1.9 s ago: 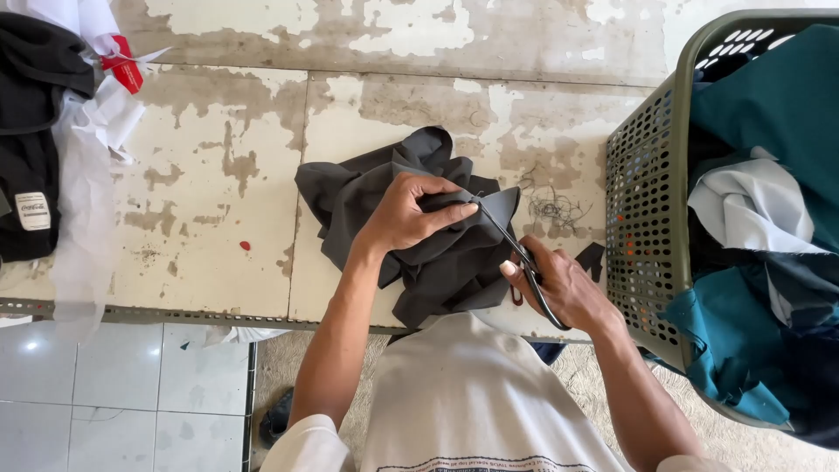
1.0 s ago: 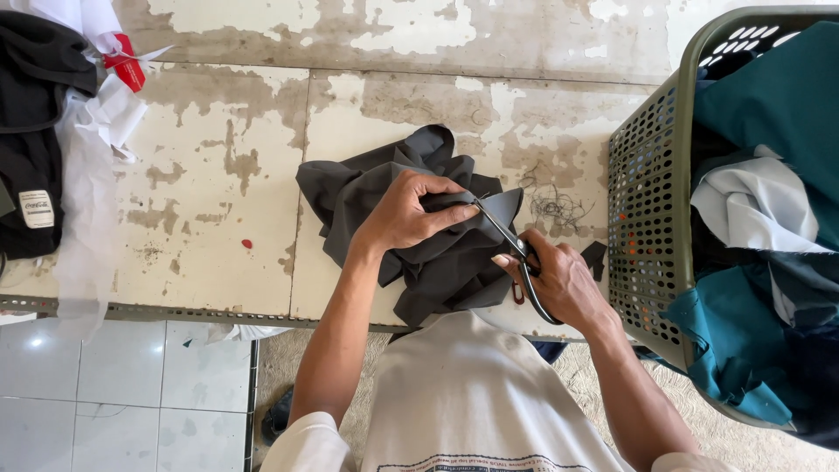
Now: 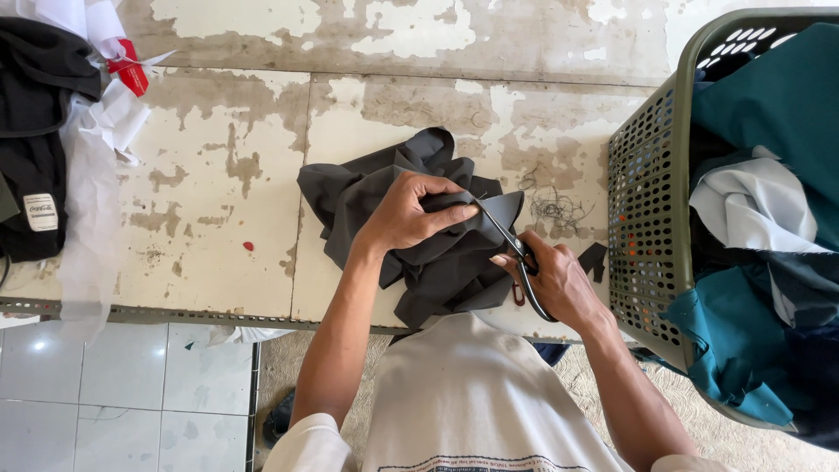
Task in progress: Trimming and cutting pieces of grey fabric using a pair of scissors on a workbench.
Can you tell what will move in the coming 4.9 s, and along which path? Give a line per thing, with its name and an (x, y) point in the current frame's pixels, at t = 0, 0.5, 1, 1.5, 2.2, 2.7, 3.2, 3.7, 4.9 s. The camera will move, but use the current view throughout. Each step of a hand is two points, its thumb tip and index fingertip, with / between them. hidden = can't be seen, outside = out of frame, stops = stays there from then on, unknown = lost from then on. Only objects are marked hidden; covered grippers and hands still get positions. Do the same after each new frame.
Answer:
dark grey fabric: (406, 231) (406, 232) (405, 231) (406, 230) (409, 230) (418, 230) (423, 227) (419, 233) (425, 227)
large black-handled scissors: (520, 254) (517, 255) (515, 254) (521, 253) (555, 217) (518, 236) (505, 270) (517, 263) (537, 196)
left hand: (474, 213)/(474, 206) (473, 214)/(472, 208) (471, 215)/(471, 209) (471, 212)/(470, 207) (474, 235)/(477, 225) (441, 189)/(430, 180) (423, 238)/(417, 203) (463, 206)/(451, 207) (446, 138)/(446, 160)
right hand: (495, 261)/(512, 262) (495, 263)/(501, 268) (492, 261)/(503, 264) (501, 261)/(496, 270) (505, 229)/(516, 209) (480, 261)/(490, 235) (480, 293)/(489, 274) (490, 290)/(500, 270) (486, 202)/(506, 178)

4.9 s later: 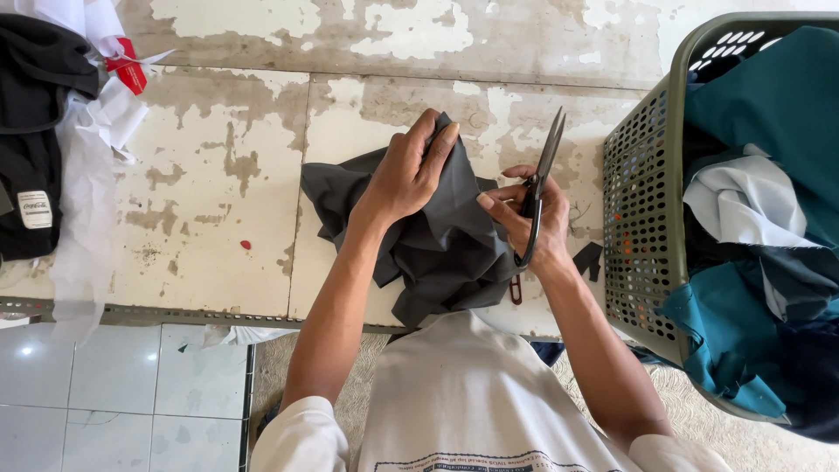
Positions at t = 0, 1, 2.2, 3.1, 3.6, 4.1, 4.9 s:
dark grey fabric: (426, 220) (426, 219) (426, 214) (418, 208) (405, 205) stops
large black-handled scissors: (536, 190) (529, 199) (562, 193) (526, 202) (511, 217) (507, 227) (537, 211)
left hand: (448, 130)/(447, 153) (437, 122)/(438, 148) (410, 112)/(417, 138) (383, 112)/(347, 87) (446, 216)/(454, 202) (462, 211)/(467, 237) (452, 218)/(459, 238)
right hand: (486, 196)/(505, 173) (481, 210)/(499, 184) (516, 189)/(541, 178) (479, 212)/(499, 199) (467, 220)/(477, 210) (465, 238)/(477, 223) (510, 199)/(501, 196)

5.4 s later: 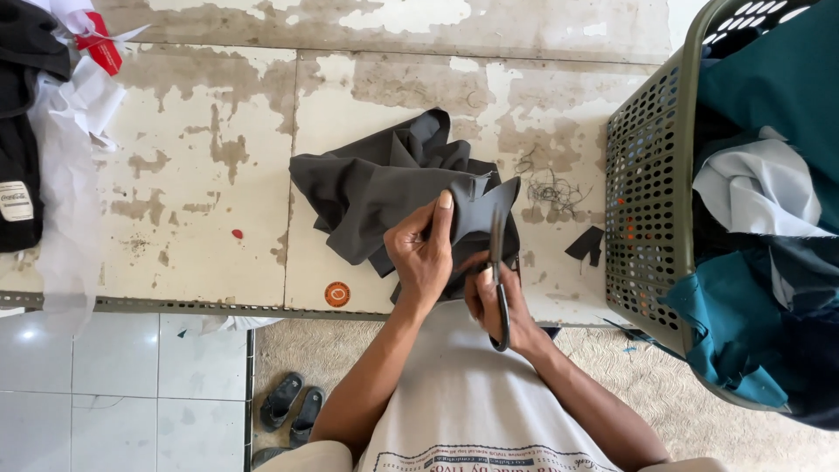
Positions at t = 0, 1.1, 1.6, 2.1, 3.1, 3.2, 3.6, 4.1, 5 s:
dark grey fabric: (400, 197) (400, 196) (404, 198) (405, 199) (408, 199) (406, 198) (401, 200) (408, 208) (429, 215)
large black-handled scissors: (498, 275) (495, 264) (498, 258) (501, 253) (573, 224) (555, 221) (525, 191) (470, 243) (587, 197)
left hand: (445, 204)/(453, 202) (461, 211)/(458, 206) (483, 216)/(477, 211) (484, 222)/(480, 217) (471, 224)/(468, 221) (474, 224)/(472, 219) (420, 226)/(443, 239) (306, 169)/(342, 179) (412, 239)/(352, 207)
right hand: (488, 266)/(456, 270) (476, 257)/(470, 257) (481, 251)/(481, 259) (487, 248)/(490, 262) (528, 215)/(538, 212) (504, 223)/(522, 206) (483, 209)/(506, 189) (427, 274)/(445, 247) (535, 188)/(556, 185)

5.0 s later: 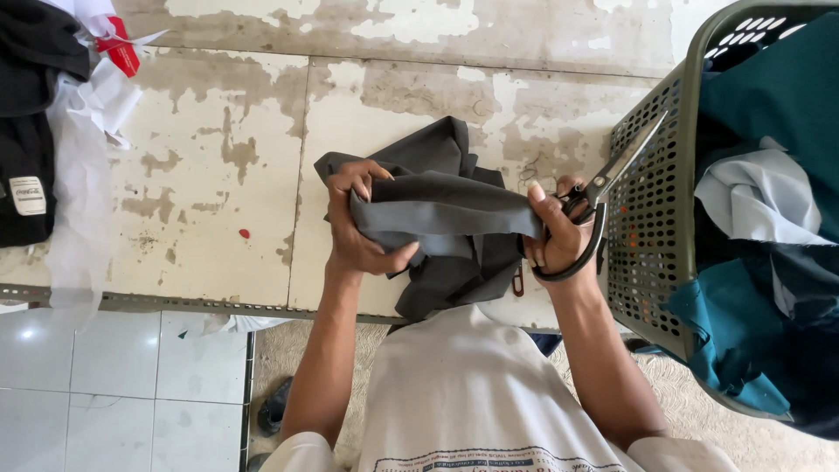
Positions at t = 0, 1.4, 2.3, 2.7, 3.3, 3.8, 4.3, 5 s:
dark grey fabric: (435, 214) (436, 170) (445, 167) (432, 162) (437, 162) (440, 163) (440, 163) (428, 166)
large black-handled scissors: (590, 199) (611, 250) (633, 245) (623, 276) (585, 258) (580, 257) (579, 261) (539, 300)
left hand: (418, 235)/(361, 204) (406, 171)/(403, 171) (455, 196)/(465, 203) (466, 204)/(476, 213) (482, 217)/(490, 225) (491, 225)/(500, 233) (496, 224)/(504, 232) (473, 233)/(481, 239)
right hand: (538, 190)/(559, 188) (565, 225)/(584, 235) (583, 224)/(599, 233) (586, 233)/(608, 255) (515, 251)/(551, 252) (506, 249)/(546, 249) (511, 260)/(543, 254) (546, 322)/(545, 340)

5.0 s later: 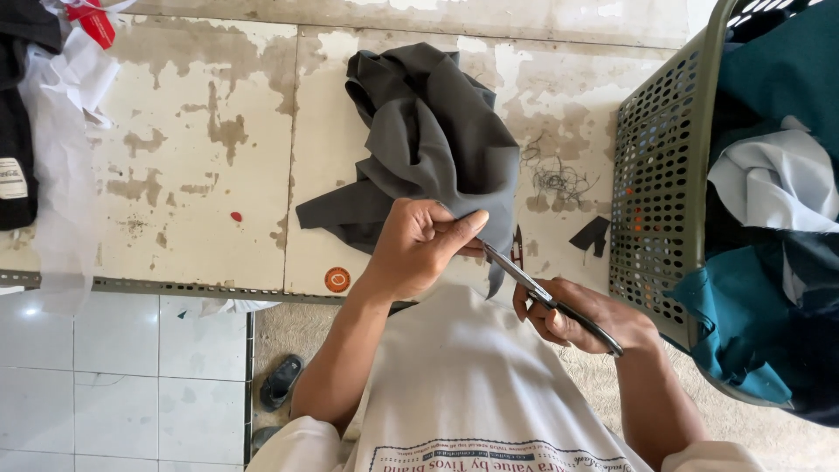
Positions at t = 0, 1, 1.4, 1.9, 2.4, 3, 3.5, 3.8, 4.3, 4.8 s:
dark grey fabric: (426, 151) (428, 150) (428, 150) (429, 150) (428, 150) (426, 150) (424, 151) (433, 152) (436, 154) (443, 155)
large black-handled scissors: (544, 296) (543, 291) (543, 291) (545, 290) (547, 292) (546, 288) (570, 288) (558, 240) (604, 245) (604, 255)
left hand: (474, 223)/(482, 229) (481, 230)/(491, 232) (480, 231)/(488, 235) (482, 231)/(488, 236) (483, 234)/(492, 238) (479, 235)/(487, 235) (478, 207)/(483, 216) (483, 204)/(487, 218) (443, 189)/(450, 204) (476, 226)/(454, 171)
right hand: (552, 323)/(548, 337) (538, 300)/(526, 330) (532, 304)/(527, 325) (535, 302)/(531, 315) (538, 323)/(517, 288) (530, 301)/(539, 314) (539, 325)/(521, 291) (542, 240)/(523, 247) (542, 236)/(564, 244) (547, 230)/(562, 243)

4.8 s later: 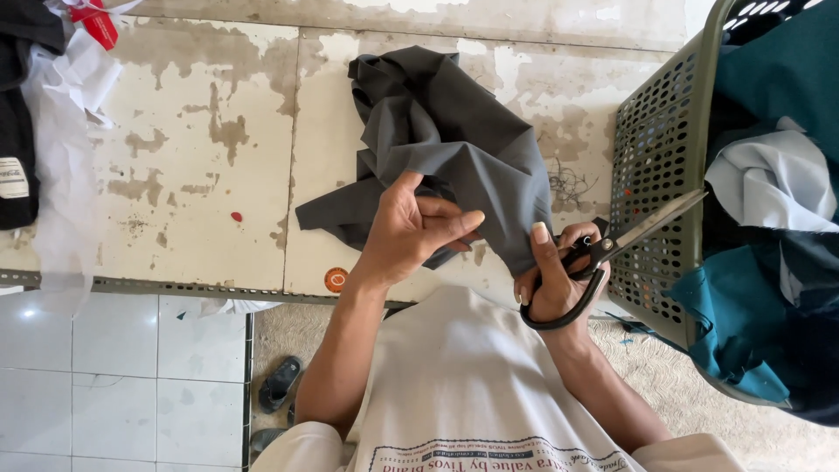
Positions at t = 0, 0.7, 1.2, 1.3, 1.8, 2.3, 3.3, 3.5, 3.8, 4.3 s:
dark grey fabric: (443, 155) (447, 152) (451, 151) (451, 151) (451, 150) (450, 150) (426, 144) stops
large black-handled scissors: (602, 253) (632, 246) (645, 239) (647, 238) (655, 233) (643, 222) (531, 282) (524, 277) (523, 271) (520, 269)
left hand: (475, 225)/(453, 171) (479, 208)/(459, 204) (481, 229)/(459, 203) (477, 232)/(454, 205) (473, 247)/(462, 206) (471, 259)/(463, 219) (463, 275)/(453, 237) (464, 279)/(454, 242) (464, 284)/(457, 249) (464, 287)/(456, 251)
right hand: (545, 229)/(560, 242) (573, 219)/(588, 234) (586, 215)/(603, 229) (590, 213)/(605, 228) (597, 208)/(612, 221) (591, 203)/(603, 216) (536, 296)/(546, 333) (524, 290)/(538, 326) (517, 281)/(543, 318) (511, 285)/(537, 311)

